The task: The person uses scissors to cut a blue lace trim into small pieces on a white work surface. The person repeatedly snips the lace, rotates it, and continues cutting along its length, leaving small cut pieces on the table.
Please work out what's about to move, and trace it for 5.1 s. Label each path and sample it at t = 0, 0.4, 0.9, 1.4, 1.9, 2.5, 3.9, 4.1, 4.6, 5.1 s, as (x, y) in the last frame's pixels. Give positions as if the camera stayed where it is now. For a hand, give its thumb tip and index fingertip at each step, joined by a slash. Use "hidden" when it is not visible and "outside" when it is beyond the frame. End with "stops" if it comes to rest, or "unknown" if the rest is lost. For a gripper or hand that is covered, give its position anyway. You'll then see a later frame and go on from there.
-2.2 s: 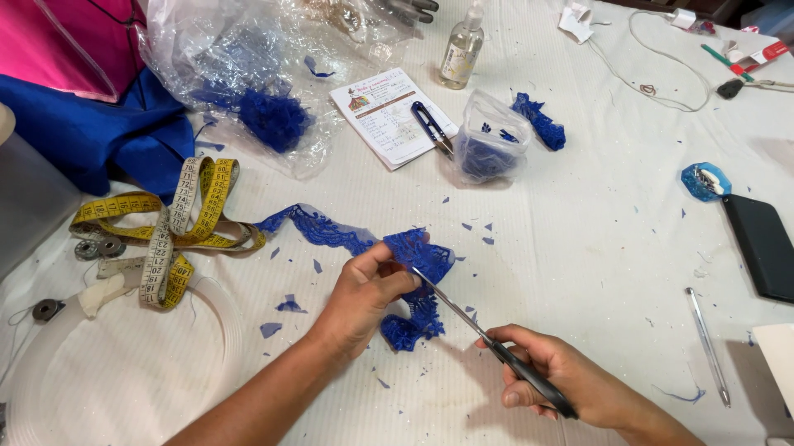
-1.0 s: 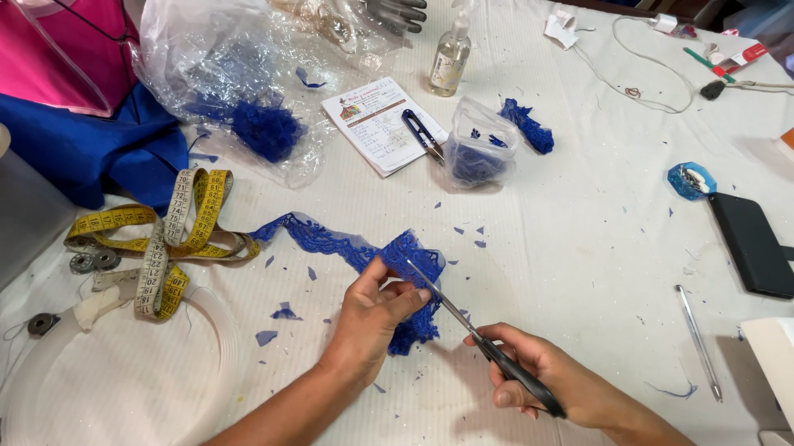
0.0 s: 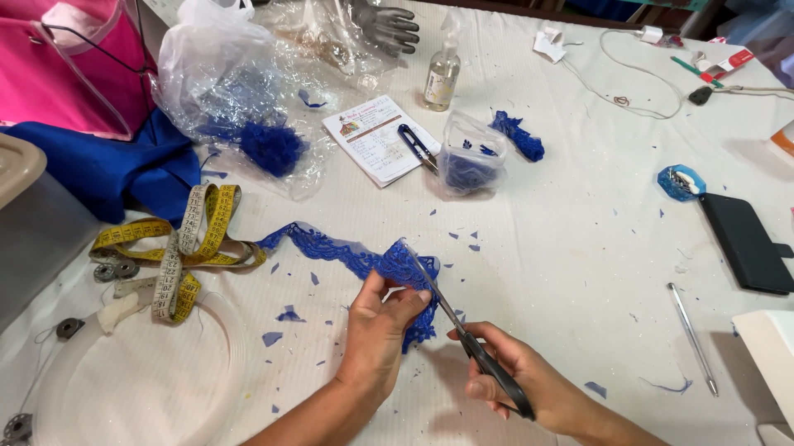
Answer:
black-handled scissors: (466, 338) (463, 337) (461, 337) (459, 336) (457, 337) (461, 334) (452, 338) stops
left hand: (428, 294)/(411, 283) (427, 292)/(411, 280) (430, 289)/(411, 283) (428, 278)/(407, 281) (418, 269)/(408, 241) (403, 265)/(388, 278) (415, 275)/(399, 266) stops
right hand: (462, 377)/(448, 337) (458, 377)/(445, 336) (453, 373)/(442, 335) (449, 373)/(440, 335) (448, 374)/(439, 336) (452, 368)/(442, 332) (439, 376)/(433, 334) stops

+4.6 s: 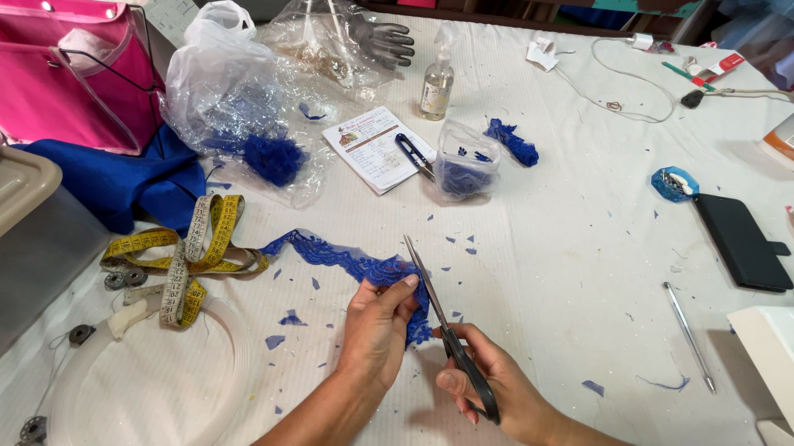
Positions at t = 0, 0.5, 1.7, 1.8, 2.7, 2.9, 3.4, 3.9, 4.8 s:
black-handled scissors: (449, 337) (449, 335) (449, 334) (449, 335) (530, 304) (555, 265) (466, 284) (504, 382) (491, 387)
long blue lace trim: (387, 270) (388, 272) (389, 271) (389, 271) (401, 254) (439, 297) (435, 295) (418, 286) (414, 284)
left hand: (415, 279)/(400, 268) (418, 279)/(402, 272) (418, 279)/(404, 271) (416, 279)/(402, 271) (416, 284)/(421, 246) (433, 336)/(443, 327) (426, 343)/(438, 332) (400, 331)/(409, 319) (399, 341)/(410, 324)
right hand: (437, 374)/(431, 337) (438, 370)/(431, 334) (437, 370)/(432, 337) (436, 372)/(432, 338) (527, 344)/(510, 309) (542, 302)/(533, 263) (461, 340)/(451, 292) (535, 436)/(497, 387) (523, 433)/(483, 394)

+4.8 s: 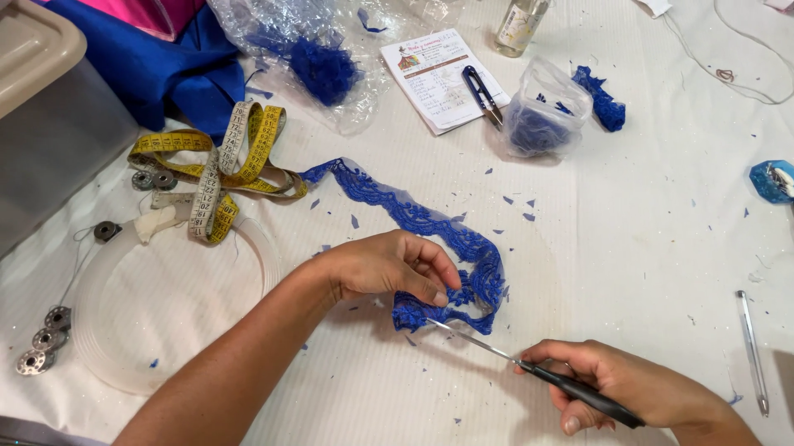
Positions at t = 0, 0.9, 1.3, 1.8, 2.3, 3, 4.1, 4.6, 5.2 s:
black-handled scissors: (526, 365) (526, 367) (524, 367) (523, 368) (521, 367) (530, 356) (524, 354) (524, 354) (569, 280)
left hand: (442, 303)/(456, 287) (437, 303)/(452, 285) (437, 305)/(449, 286) (437, 305)/(450, 288) (437, 307)/(452, 289) (442, 277)/(446, 258) (444, 275)/(446, 257) (445, 276)/(446, 258) (443, 257)/(442, 242)
right hand: (555, 420)/(514, 370) (542, 431)/(507, 367) (540, 434)/(506, 368) (543, 433)/(506, 371) (539, 437)/(505, 369) (548, 419)/(515, 360) (538, 419)/(512, 358) (538, 421)/(511, 358) (567, 340)/(548, 281)

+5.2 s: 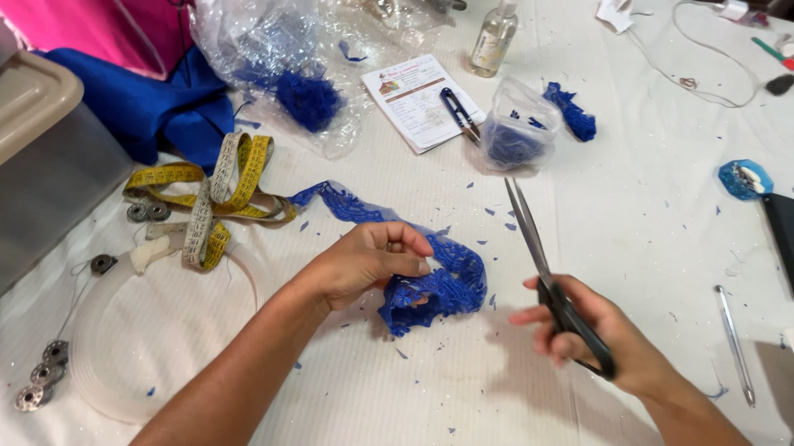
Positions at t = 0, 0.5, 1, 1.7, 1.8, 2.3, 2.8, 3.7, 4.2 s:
black-handled scissors: (550, 285) (515, 295) (536, 353) (525, 355) (524, 355) (521, 357) (520, 360) (521, 363) (534, 371)
left hand: (428, 269)/(426, 255) (434, 271)/(428, 256) (431, 301)/(432, 285) (427, 302)/(430, 286) (429, 302)/(430, 287) (426, 312)/(430, 295) (424, 317)/(429, 303) (423, 323)/(430, 306) (421, 314)/(428, 298)
right hand: (551, 343)/(531, 287) (523, 359)/(498, 288) (567, 409)/(526, 357) (555, 411)/(512, 362) (553, 413)/(511, 359) (555, 415)/(511, 362) (550, 420)/(508, 364) (551, 425)/(509, 364) (575, 439)/(522, 373)

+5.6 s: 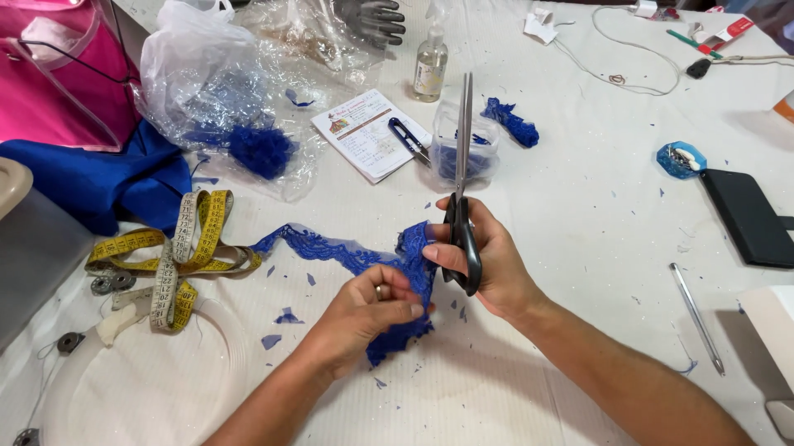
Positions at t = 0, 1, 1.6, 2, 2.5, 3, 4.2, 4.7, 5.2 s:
black-handled scissors: (459, 198) (531, 177) (519, 230) (442, 226) (489, 240) (514, 322) (502, 320) (500, 319) (505, 323)
long blue lace trim: (407, 266) (392, 198) (386, 249) (397, 251) (398, 248) stops
left hand: (418, 309)/(405, 288) (404, 125)/(413, 138) (420, 261)/(419, 256) (442, 285)/(438, 274) (425, 271)/(424, 263) (423, 266)/(421, 257) (429, 273)/(422, 266) (428, 271)/(424, 259) (427, 270)/(423, 258)
right hand: (431, 253)/(441, 208) (508, 205)/(507, 178) (502, 270)/(500, 233) (428, 256)/(428, 230) (482, 274)/(476, 242) (519, 361)/(497, 329) (505, 365)/(487, 325) (505, 365)/(487, 327) (513, 362)/(490, 329)

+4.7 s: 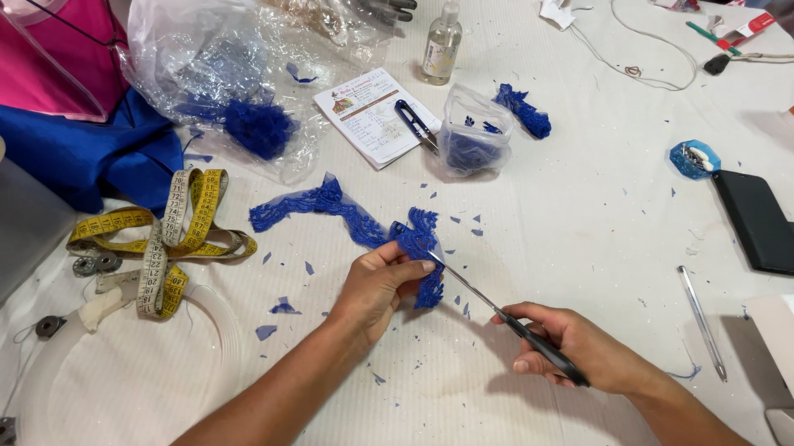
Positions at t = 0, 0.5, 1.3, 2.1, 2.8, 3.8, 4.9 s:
left hand: (434, 265)/(430, 252) (433, 264)/(429, 251) (433, 264)/(426, 250) (433, 263)/(407, 266) (435, 264)/(413, 264) (425, 252)/(416, 243) (416, 247)/(412, 237)
right hand: (508, 365)/(490, 324) (518, 363)/(494, 326) (512, 368)/(490, 327) (507, 372)/(488, 328) (502, 373)/(488, 329) (503, 372)/(490, 327) (513, 387)/(495, 326)

